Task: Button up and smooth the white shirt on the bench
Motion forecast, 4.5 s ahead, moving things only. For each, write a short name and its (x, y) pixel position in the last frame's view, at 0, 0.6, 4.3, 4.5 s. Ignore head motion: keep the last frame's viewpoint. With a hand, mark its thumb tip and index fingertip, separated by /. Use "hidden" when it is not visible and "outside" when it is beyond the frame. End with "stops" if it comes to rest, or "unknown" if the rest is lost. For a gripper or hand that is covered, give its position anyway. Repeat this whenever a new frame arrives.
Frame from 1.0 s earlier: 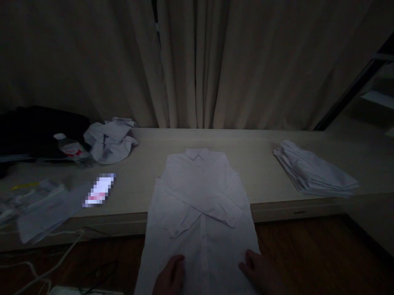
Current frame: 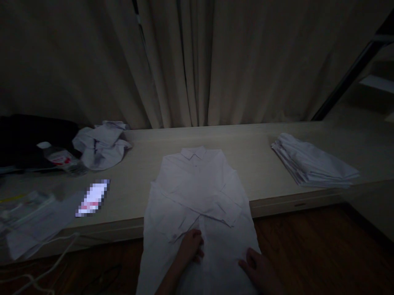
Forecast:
left hand: (200, 236)/(201, 233) (202, 237)/(204, 239) (198, 268)/(198, 275) (191, 255)/(194, 261)
right hand: (240, 260)/(249, 267) (241, 260)/(248, 267) (217, 280)/(218, 271) (234, 238)/(234, 232)

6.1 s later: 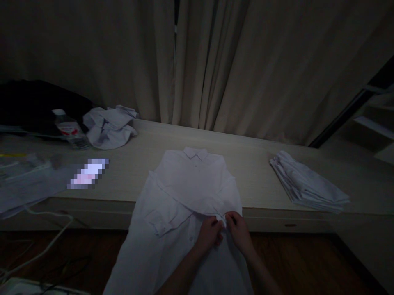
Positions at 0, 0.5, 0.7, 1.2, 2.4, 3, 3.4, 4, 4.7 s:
right hand: (227, 215)/(224, 217) (224, 214)/(223, 217) (224, 214)/(222, 217) (226, 213)/(224, 216) (225, 218)/(226, 215) (225, 220)/(222, 217) (223, 220)/(221, 221) (223, 223)/(220, 222) (220, 225)/(220, 226)

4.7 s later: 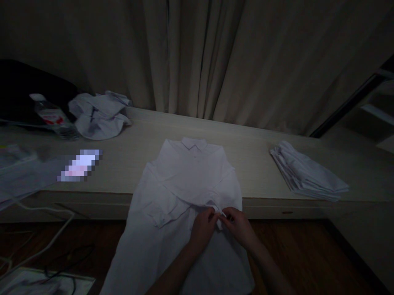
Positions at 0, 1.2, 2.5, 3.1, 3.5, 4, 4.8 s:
left hand: (218, 213)/(216, 221) (220, 219)/(222, 216) (218, 215)/(219, 215) (219, 217)/(220, 211) (216, 217)/(218, 212) (216, 220)/(220, 219) (216, 220)/(217, 219)

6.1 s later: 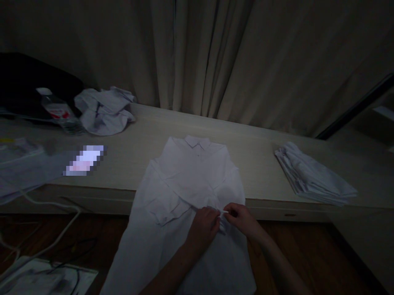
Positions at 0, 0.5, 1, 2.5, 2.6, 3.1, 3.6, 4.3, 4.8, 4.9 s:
left hand: (218, 220)/(221, 217) (219, 220)/(220, 219) (218, 219)/(222, 210) (218, 217)/(218, 216) (217, 217)/(218, 216) (220, 220)/(220, 218) (220, 219)/(220, 220) (208, 219)/(212, 230) (212, 227)/(209, 232) (215, 226)/(214, 232)
right hand: (225, 214)/(224, 216) (228, 217)/(223, 218) (226, 219)/(223, 219) (226, 219)/(222, 218) (226, 219)/(222, 217) (226, 218)/(224, 219) (230, 219)/(225, 219) (221, 226)/(217, 223) (228, 232)/(222, 227) (230, 226)/(225, 225)

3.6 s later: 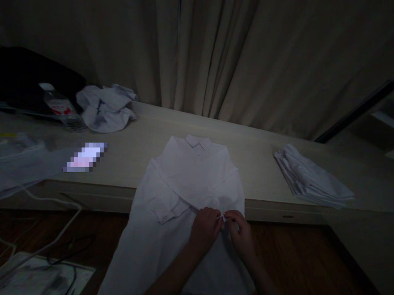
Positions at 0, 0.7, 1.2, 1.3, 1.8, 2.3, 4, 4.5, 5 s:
left hand: (220, 219)/(220, 219) (208, 218)/(212, 229) (212, 226)/(209, 232) (215, 225)/(213, 232) (223, 230)/(216, 223) (213, 228)/(214, 235) unknown
right hand: (230, 219)/(225, 219) (221, 226)/(217, 223) (228, 231)/(222, 227) (230, 225)/(225, 224) (227, 230)/(223, 228) (236, 233)/(228, 226) unknown

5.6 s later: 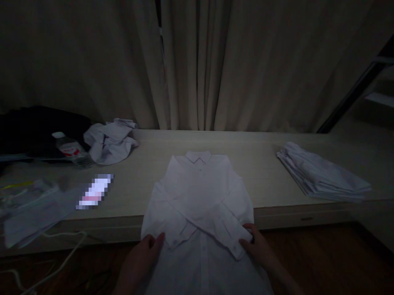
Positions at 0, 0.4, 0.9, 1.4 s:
left hand: (162, 233)/(156, 248) (166, 231)/(165, 237) (190, 231)/(188, 213) (175, 238)/(170, 222)
right hand: (242, 238)/(243, 228) (243, 230)/(243, 217) (210, 244)/(208, 220) (225, 247)/(226, 224)

